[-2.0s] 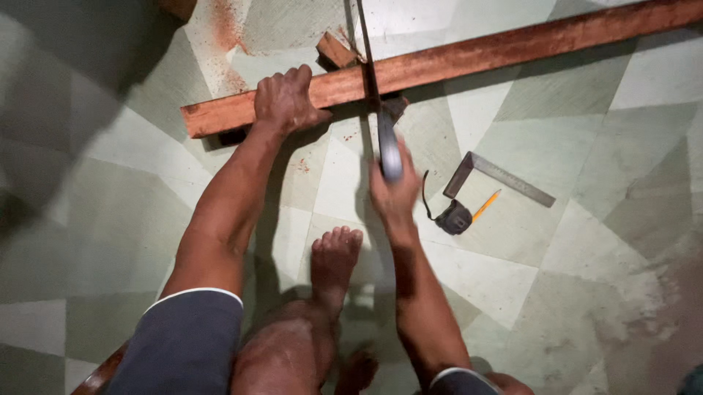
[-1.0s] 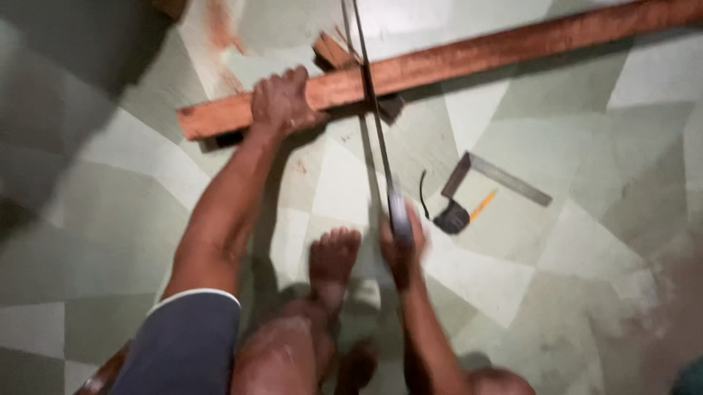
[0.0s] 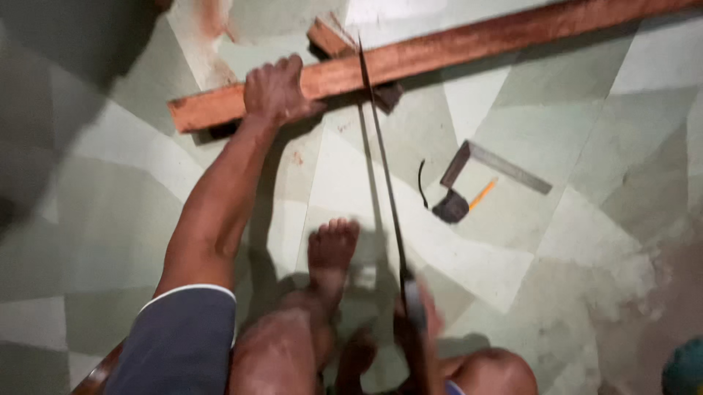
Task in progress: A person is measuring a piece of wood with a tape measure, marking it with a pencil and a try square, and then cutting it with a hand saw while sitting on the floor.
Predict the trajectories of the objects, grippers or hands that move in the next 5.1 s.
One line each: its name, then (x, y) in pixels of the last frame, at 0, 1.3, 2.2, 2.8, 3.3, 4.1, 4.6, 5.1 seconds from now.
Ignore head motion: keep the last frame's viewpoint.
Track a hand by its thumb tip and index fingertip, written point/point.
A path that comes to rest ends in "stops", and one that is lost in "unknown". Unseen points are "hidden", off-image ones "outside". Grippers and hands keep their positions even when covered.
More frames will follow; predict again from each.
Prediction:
hand saw with dark handle: (389, 187) (368, 68) (383, 153) (373, 105) (381, 130) (375, 99) (370, 75) (371, 69)
right hand: (398, 290)/(411, 263) (373, 140)/(390, 115) (395, 252)/(411, 236) (389, 195)/(402, 179) (385, 235)/(401, 216) (379, 192)/(398, 167) (376, 168)/(397, 139) (377, 150)/(395, 123)

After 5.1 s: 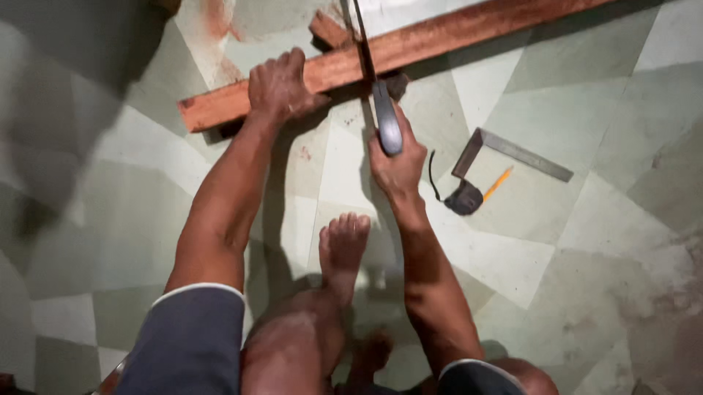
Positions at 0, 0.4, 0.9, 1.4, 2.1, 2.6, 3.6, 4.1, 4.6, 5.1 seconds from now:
hand saw with dark handle: (371, 68) (379, 108) (379, 119) (387, 168) (364, 62) (365, 69) (373, 110) (386, 145) (390, 185) (395, 202)
left hand: (328, 100)/(298, 68) (328, 104)/(297, 73) (328, 102)/(293, 77) (328, 105)/(293, 81) (325, 105)/(295, 74) (326, 100)/(295, 75) (325, 103)/(293, 71) stops
right hand: (380, 148)/(398, 121) (388, 211)/(410, 187) (382, 235)/(401, 201) (395, 274)/(417, 238) (369, 153)/(393, 124) (373, 160)/(396, 132) (382, 210)/(403, 187) (390, 269)/(406, 240) (396, 283)/(420, 256) (406, 306)/(425, 274)

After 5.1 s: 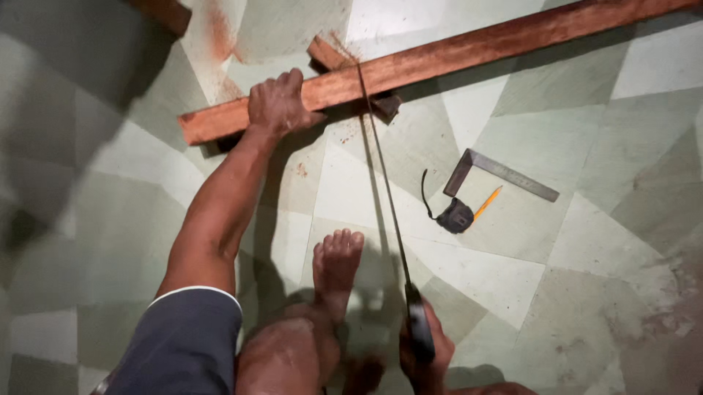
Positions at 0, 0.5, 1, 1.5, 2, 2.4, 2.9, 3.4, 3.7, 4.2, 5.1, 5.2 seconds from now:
hand saw with dark handle: (392, 211) (392, 207) (386, 176) (379, 159) (374, 134) (361, 76) (361, 69) (365, 89) (393, 214) (396, 220) (371, 111) (389, 198)
right hand: (403, 314)/(422, 283) (400, 318)/(416, 280) (397, 281)/(412, 256) (385, 261)/(410, 235) (386, 240)/(405, 215) (370, 162)/(385, 137) (374, 171)/(392, 145) (369, 185)/(393, 158) (393, 328)/(427, 282) (394, 340)/(422, 283) (380, 199)/(394, 169) (402, 301)/(416, 273)

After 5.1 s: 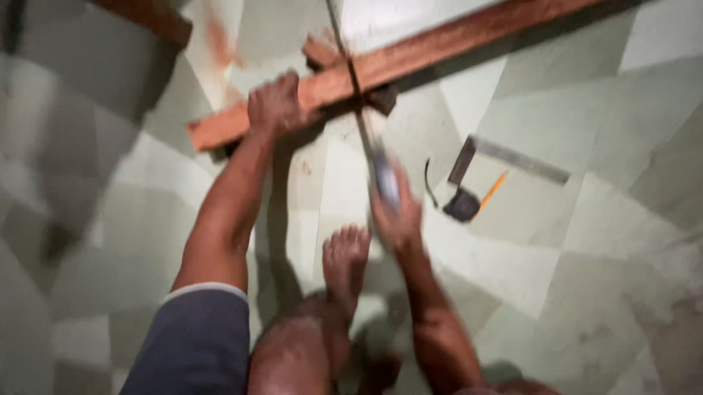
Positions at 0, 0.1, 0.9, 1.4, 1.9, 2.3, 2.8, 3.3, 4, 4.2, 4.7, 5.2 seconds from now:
hand saw with dark handle: (362, 110) (387, 194) (358, 104) (362, 113) (367, 120) (389, 209) (390, 212) (389, 195) (355, 85) (353, 82) (351, 78) (357, 99)
left hand: (320, 117)/(292, 91) (321, 116)/(291, 90) (327, 110)/(290, 92) (320, 114)/(289, 87) (320, 115)/(289, 88) (321, 121)/(290, 95) (318, 117)/(291, 94) (324, 116)/(290, 90) (340, 110)/(316, 80) (340, 112)/(317, 82) (335, 111)/(314, 78) (334, 109)/(319, 74)
right hand: (377, 194)/(390, 165) (403, 295)/(417, 267) (371, 195)/(391, 167) (385, 218)/(401, 190) (388, 235)/(404, 213) (400, 296)/(415, 269) (411, 294)/(425, 275) (403, 300)/(420, 267) (360, 175)/(377, 129) (362, 179)/(379, 147) (367, 172)/(378, 144) (374, 199)/(392, 174)

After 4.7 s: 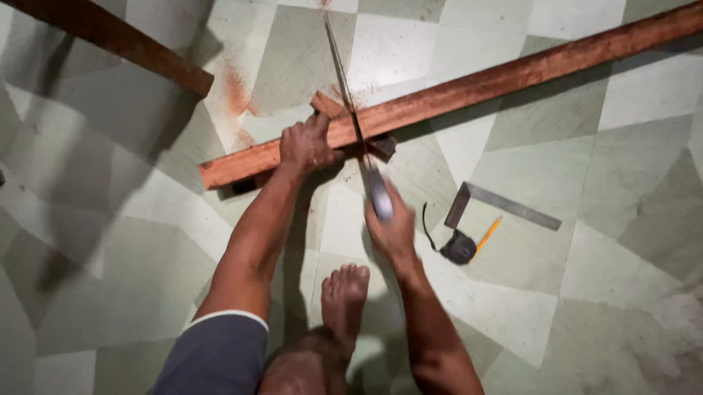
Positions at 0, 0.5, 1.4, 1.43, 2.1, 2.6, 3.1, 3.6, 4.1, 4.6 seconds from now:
hand saw with dark handle: (357, 124) (362, 141) (389, 243) (389, 243) (366, 157) (374, 186) (379, 213) (383, 231) stops
right hand: (370, 209)/(381, 183) (376, 235)/(393, 211) (399, 347)/(412, 313) (399, 342)/(413, 311) (381, 255)/(398, 228) (387, 292)/(407, 262) (394, 312)/(410, 285) (395, 321)/(409, 292) (399, 333)/(413, 302) (400, 341)/(416, 310)

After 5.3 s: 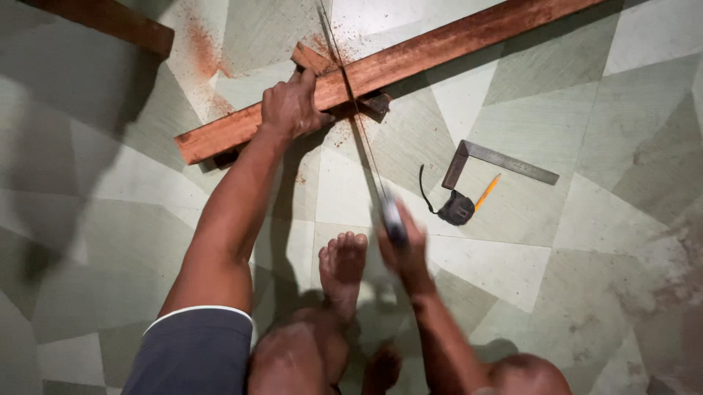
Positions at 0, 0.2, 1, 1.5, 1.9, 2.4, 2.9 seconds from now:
hand saw with dark handle: (359, 123) (354, 112) (376, 184) (381, 199) (373, 172) (354, 102) (368, 209)
short reddish wood piece: (261, 117) (263, 122) (261, 120) (263, 120) (264, 120) (262, 115) (240, 141)
left hand: (333, 119)/(310, 85) (336, 121)/(309, 88) (334, 119)/(308, 87) (335, 118)/(307, 80) (330, 115)/(306, 72) (330, 117)/(306, 81) (299, 128)/(270, 101)
right hand: (382, 227)/(395, 203) (365, 176)/(382, 152) (397, 285)/(407, 261) (402, 294)/(413, 264) (392, 262)/(406, 236) (372, 182)/(381, 154) (397, 315)/(413, 284)

